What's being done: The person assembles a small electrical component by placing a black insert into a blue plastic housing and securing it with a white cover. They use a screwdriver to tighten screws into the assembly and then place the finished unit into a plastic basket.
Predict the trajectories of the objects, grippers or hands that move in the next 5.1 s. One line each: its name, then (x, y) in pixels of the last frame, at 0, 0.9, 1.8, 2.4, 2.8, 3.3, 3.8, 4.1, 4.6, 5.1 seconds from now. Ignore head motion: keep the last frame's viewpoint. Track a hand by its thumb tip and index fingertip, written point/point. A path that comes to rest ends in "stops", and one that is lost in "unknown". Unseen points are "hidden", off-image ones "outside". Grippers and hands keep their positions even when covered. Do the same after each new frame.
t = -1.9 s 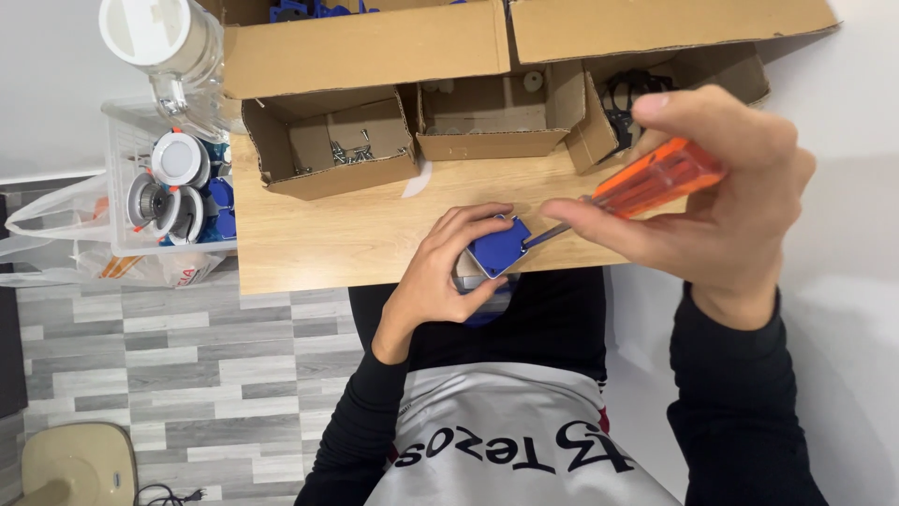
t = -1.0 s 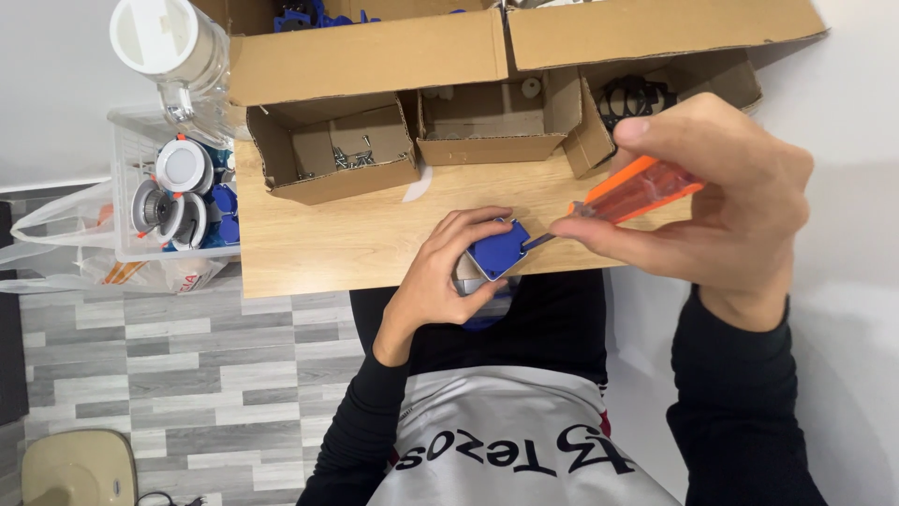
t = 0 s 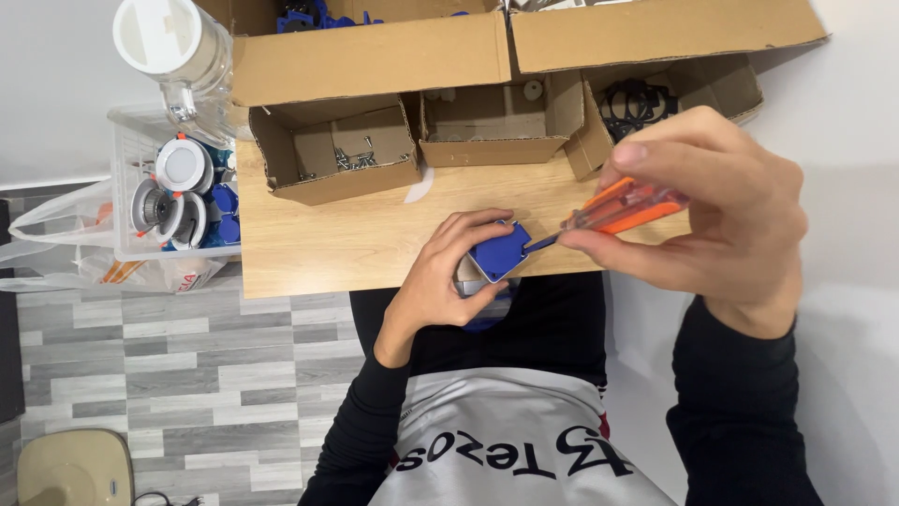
orange-handled screwdriver: (618, 209) (614, 211) (609, 220) (609, 221) (601, 216) (597, 203) (683, 186) (581, 144) (428, 118) (471, 115)
blue and white socket housing: (499, 253) (498, 253) (498, 253) (498, 253) (499, 252) (500, 252) (496, 253) (497, 251) (488, 242) (486, 238)
left hand: (509, 281)/(513, 230) (510, 280)/(512, 230) (509, 282)/(513, 231) (510, 281)/(514, 230) (510, 280)/(511, 230) (522, 292)/(511, 229) (520, 294)/(504, 230) (519, 290)/(503, 224) (508, 279)/(488, 211) (505, 276)/(485, 208)
right hand: (560, 234)/(620, 156) (576, 237)/(621, 161) (611, 248)/(621, 162) (528, 250)/(600, 157) (605, 239)/(602, 159) (545, 219)/(619, 139) (692, 183)/(710, 159) (636, 156)/(707, 88) (448, 130)/(456, 95) (504, 119)/(541, 90)

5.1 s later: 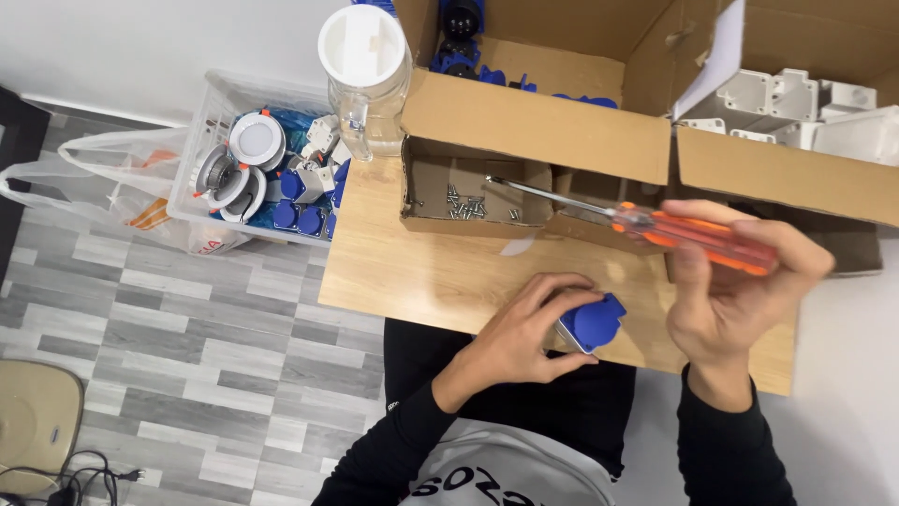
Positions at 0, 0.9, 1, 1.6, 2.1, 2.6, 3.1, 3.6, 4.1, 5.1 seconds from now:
orange-handled screwdriver: (657, 228) (790, 399) (792, 402) (785, 398) (846, 422) (881, 431) (858, 409) (808, 405) (796, 387) (784, 397)
blue and white socket housing: (591, 323) (601, 340) (601, 340) (601, 340) (610, 337) (594, 338) (591, 345) stops
small metal screw: (487, 181) (561, 323) (562, 327) (569, 333) (600, 364) (657, 400) (675, 397) (682, 396) (660, 383) hidden
left hand: (598, 363)/(600, 296) (561, 330)/(564, 311) (560, 330)/(561, 313) (552, 326)/(571, 317) (595, 370)/(618, 346) (566, 376)/(612, 348) (584, 376)/(611, 345) (593, 381)/(609, 335) stops
right hand: (693, 243)/(748, 233) (880, 432)/outside (881, 433)/outside (866, 428)/outside outside outside (868, 418)/outside (775, 417)/outside (712, 363)/(868, 334) (690, 380)/(841, 350)

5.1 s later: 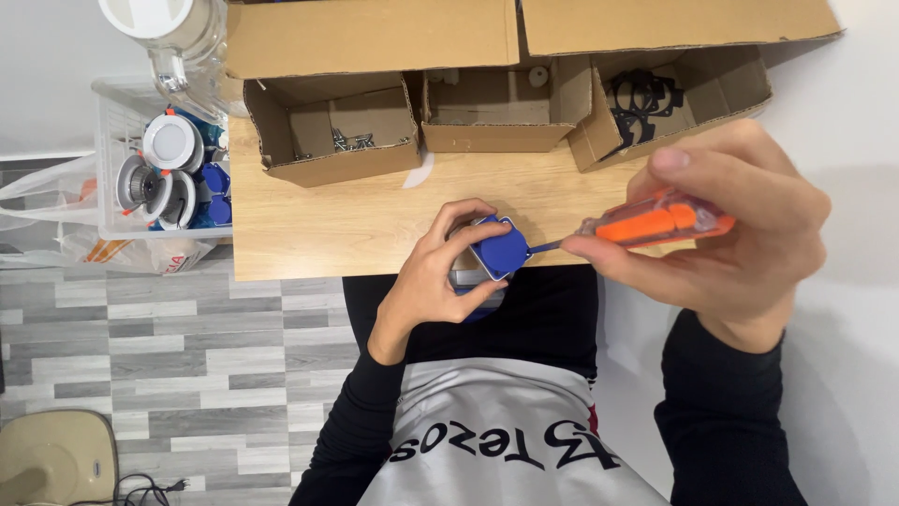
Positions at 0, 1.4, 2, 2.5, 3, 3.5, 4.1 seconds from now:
right hand: (560, 242)/(665, 158) (621, 245)/(662, 153) (568, 244)/(652, 171) (636, 254)/(667, 166) (559, 240)/(661, 158) (638, 242)/(667, 168) (572, 248)/(655, 170)

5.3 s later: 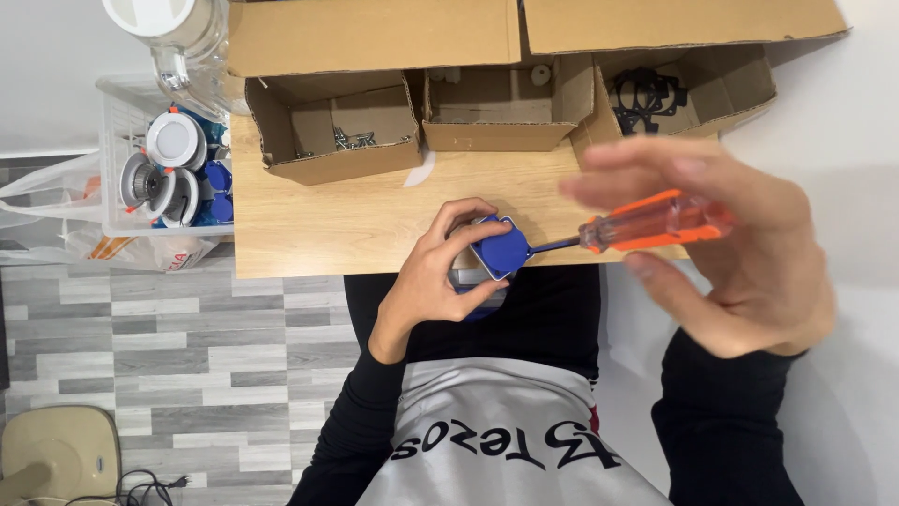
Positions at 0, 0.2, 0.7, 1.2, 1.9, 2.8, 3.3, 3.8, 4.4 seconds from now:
orange-handled screwdriver: (635, 228) (640, 234) (636, 220) (715, 209) (522, 83) (437, 81) (565, 128) (666, 217) (666, 230)
blue and white socket housing: (500, 247) (500, 248) (499, 250) (500, 251) (497, 216) (482, 186) (482, 197) (489, 209) (489, 209)
small metal screw: hidden hidden hidden hidden hidden hidden (357, 118) (447, 221) (452, 242)
left hand: (509, 281)/(507, 227) (509, 282)/(507, 227) (508, 282)/(506, 229) (508, 282)/(506, 229) (492, 240)/(493, 202) (481, 215)/(476, 178) (493, 240)/(468, 186) (441, 244)/(429, 199) (459, 251)/(443, 247)
right hand: (635, 252)/(672, 167) (642, 264)/(684, 184) (573, 230)/(666, 157) (728, 203)/(727, 189) (558, 91)/(612, 40) (464, 87)/(495, 50) (609, 129)/(680, 102) (732, 214)/(791, 198) (732, 226)/(785, 206)

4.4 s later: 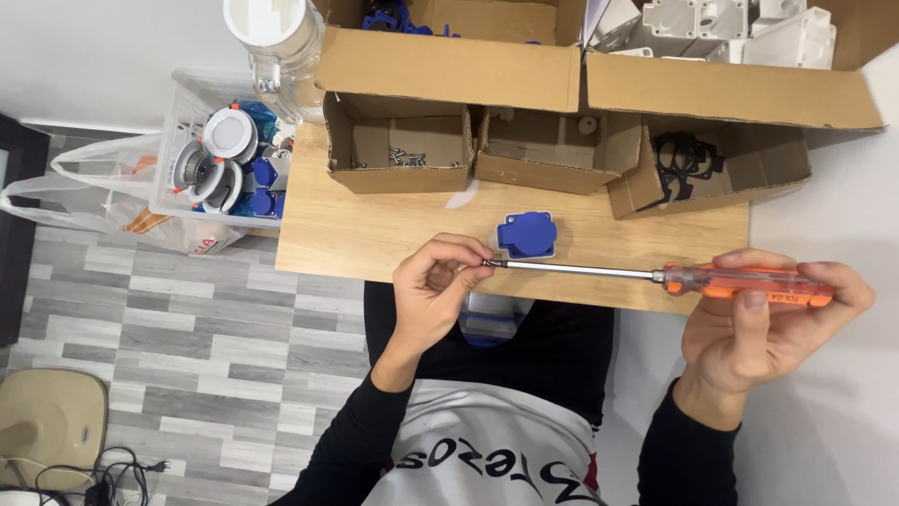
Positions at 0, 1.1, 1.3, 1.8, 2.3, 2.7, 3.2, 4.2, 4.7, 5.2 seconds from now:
orange-handled screwdriver: (691, 280) (750, 261) (754, 241) (717, 212) (693, 201) (694, 213) (687, 213) (685, 208) (679, 217) (670, 201)
blue and white socket housing: (527, 236) (530, 235) (531, 237) (530, 253) stops
small metal screw: (486, 261) (544, 291) (559, 267) (569, 248) (568, 248) (568, 248) hidden hidden hidden hidden
left hand: (491, 271)/(477, 264) (528, 267)/(538, 231) (526, 271)/(546, 230) (537, 283)/(543, 221) stops
right hand: (756, 284)/(809, 273) (790, 270)/outside (784, 250)/outside (729, 217)/(845, 149) (637, 205)/(757, 130) (604, 234)/(763, 147) (668, 246)/(746, 145) (665, 247)/(740, 140) (600, 220)/(725, 151) (651, 230)/(719, 130)

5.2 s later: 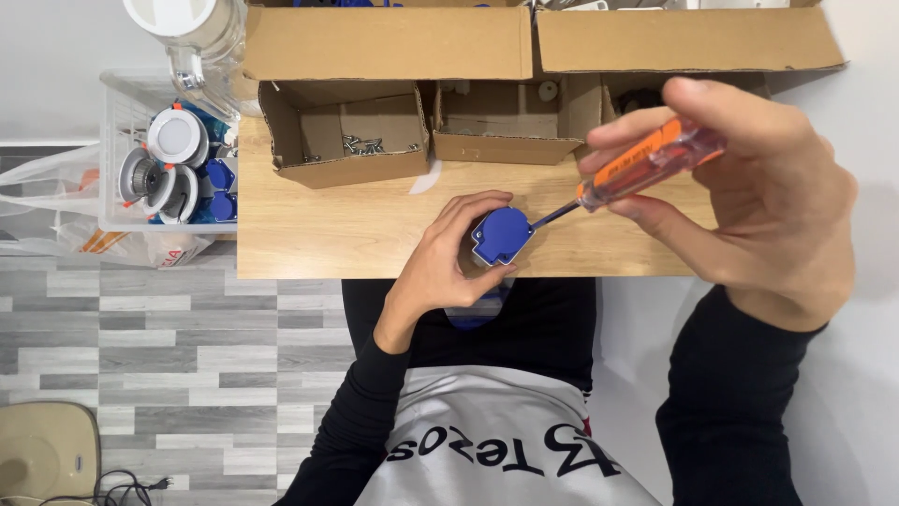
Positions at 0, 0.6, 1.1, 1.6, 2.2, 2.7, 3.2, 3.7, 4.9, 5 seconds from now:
orange-handled screwdriver: (632, 171) (633, 180) (629, 184) (627, 180) (624, 179) (622, 173) (621, 183) (622, 184) (458, 97) (453, 95)
right hand: (616, 203)/(676, 90) (545, 185)/(655, 110) (633, 207)/(648, 112) (567, 193)/(637, 116) (616, 201)/(642, 107) (570, 178)/(636, 108) (617, 217)/(645, 98) (552, 217)/(658, 114) (478, 110)/(506, 71) (471, 106)/(499, 68)

